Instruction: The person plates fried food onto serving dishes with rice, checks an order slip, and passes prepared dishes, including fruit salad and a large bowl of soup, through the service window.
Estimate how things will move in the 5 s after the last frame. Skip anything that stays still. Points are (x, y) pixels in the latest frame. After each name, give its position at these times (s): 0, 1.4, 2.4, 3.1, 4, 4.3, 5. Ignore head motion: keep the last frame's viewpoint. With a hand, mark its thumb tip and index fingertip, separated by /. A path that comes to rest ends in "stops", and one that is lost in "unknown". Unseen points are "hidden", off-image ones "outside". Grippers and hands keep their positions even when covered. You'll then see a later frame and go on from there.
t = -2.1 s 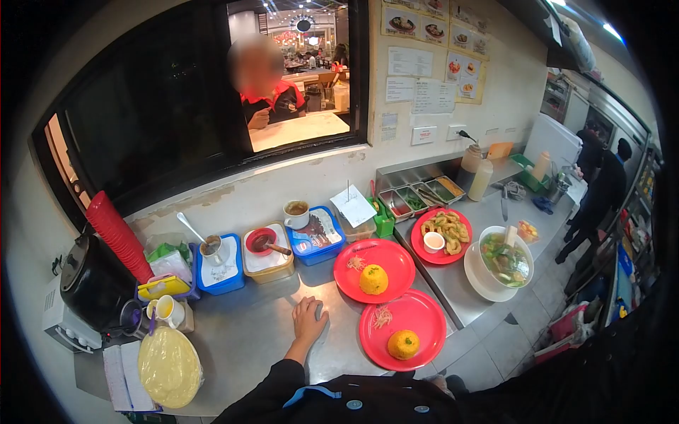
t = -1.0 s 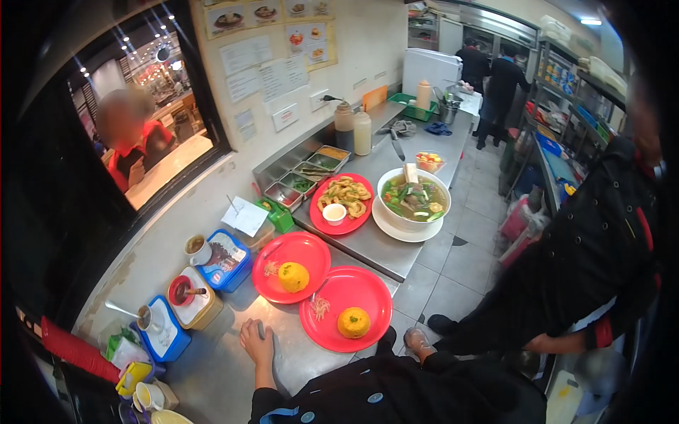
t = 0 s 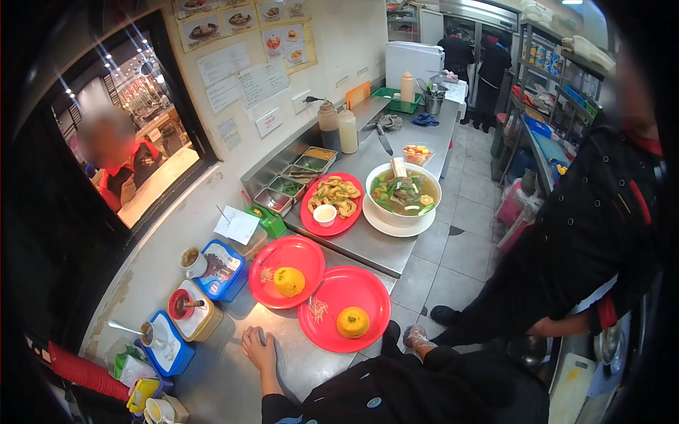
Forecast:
red plate of fried rings with dip: (332, 204) (332, 204) (332, 204) (321, 220) (151, 205) (151, 202) (131, 189)
right hand: (403, 333)/(406, 331) (404, 326)/(410, 324) (337, 225)/(334, 228) (346, 236)/(346, 230) (180, 196)/(177, 193) (179, 192)/(178, 194) (168, 194)/(173, 194)

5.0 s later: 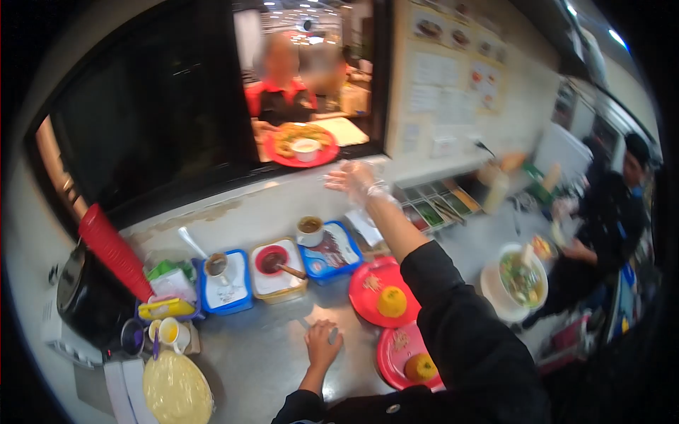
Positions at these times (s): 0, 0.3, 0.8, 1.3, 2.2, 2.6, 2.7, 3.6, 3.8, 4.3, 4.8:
large white soup bowl on saucer: (520, 280) (520, 280) (516, 282) (513, 282) (450, 218) (359, 153) (341, 137) (309, 129) (308, 130) (309, 124) (309, 124)
left hand: (341, 336)/(336, 326) (386, 302)/(382, 292) (495, 258)/(485, 272) (495, 261)/(488, 270) (399, 189)/(403, 216) (305, 130)/(316, 162) (294, 116)/(303, 142) (276, 115)/(281, 120) (280, 118)/(286, 124) (346, 300)/(370, 293) (333, 332)/(333, 321)
right hand: (340, 161)/(339, 161) (548, 260)/(541, 255) (546, 297)/(535, 294) (542, 294)/(533, 293) (508, 213)/(485, 221) (416, 131)/(397, 167) (394, 116)/(378, 151) (347, 112)/(344, 114) (342, 118)/(347, 117) (442, 211)/(437, 199) (492, 379)/(489, 377)

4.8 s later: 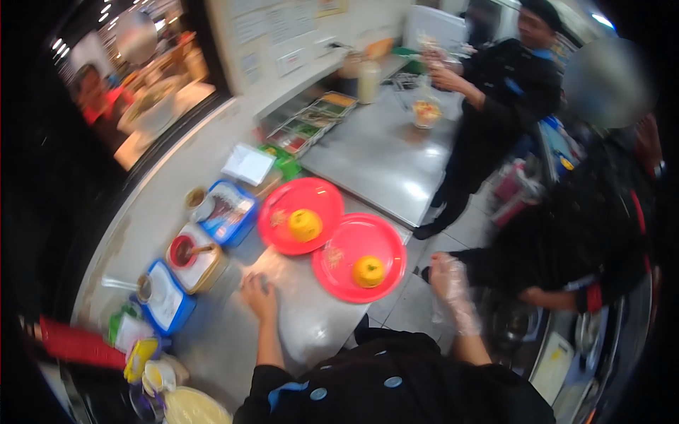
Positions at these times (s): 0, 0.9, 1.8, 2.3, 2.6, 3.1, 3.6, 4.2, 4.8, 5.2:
red plate with yellow rice: (301, 216) (280, 289) (260, 290) stops
red plate with yellow rice: (359, 258) (362, 251) (311, 219) stops
left hand: (268, 283)/(261, 274) (270, 326)/(263, 324) (234, 351)/(227, 354) (234, 352)/(226, 355) (218, 354)/(211, 359) stops
right hand: (438, 258)/(434, 258) (403, 252)/(401, 257) (425, 192)/(426, 196) (423, 195)/(417, 196) (419, 196)/(418, 205) (417, 200)/(419, 204) (422, 194)/(422, 195) (427, 191)/(419, 192) (426, 177)/(424, 196) (427, 176)/(426, 193)

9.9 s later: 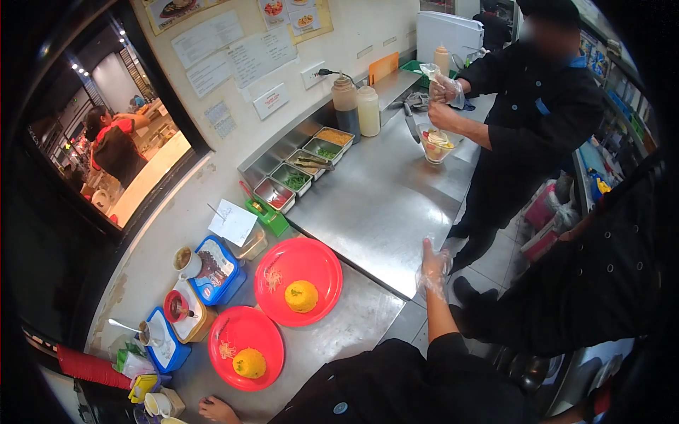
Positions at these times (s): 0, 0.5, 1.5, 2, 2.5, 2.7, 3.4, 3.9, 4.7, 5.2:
clear cup of fruit salad: (437, 145) (436, 142) (168, 155) (121, 189) (126, 179) (126, 179) (126, 179) (126, 179) hidden hidden
right hand: (427, 237)/(436, 244) (418, 139)/(413, 146) (197, 132)/(204, 132) (121, 177)/(123, 167) (372, 182)/(376, 174) (439, 227)/(447, 226) (441, 222)/(433, 230) (441, 223)/(436, 235) (439, 223)/(441, 232) (435, 220)/(450, 226)

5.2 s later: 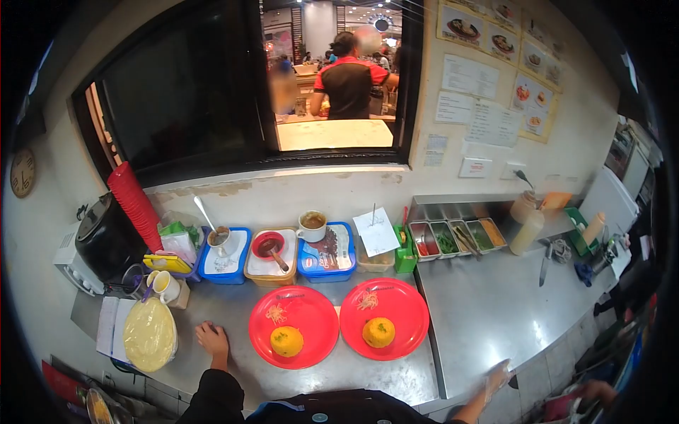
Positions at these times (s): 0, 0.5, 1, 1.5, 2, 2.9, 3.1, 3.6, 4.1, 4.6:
tinted sliding window pane: (182, 93) (182, 93) (182, 93) (195, 80) (218, 79) (270, 86) stops
left hand: (215, 325)/(209, 322) (216, 326)/(209, 322) (202, 291)/(192, 284) (292, 136)/(267, 129) (316, 139)/(289, 127) (231, 326)/(227, 316) (232, 341)/(226, 331) (232, 342)/(226, 333) unknown
right hand: (509, 355)/(511, 368) (509, 355)/(500, 363) (507, 359)/(498, 362) (501, 364)/(491, 371) stops

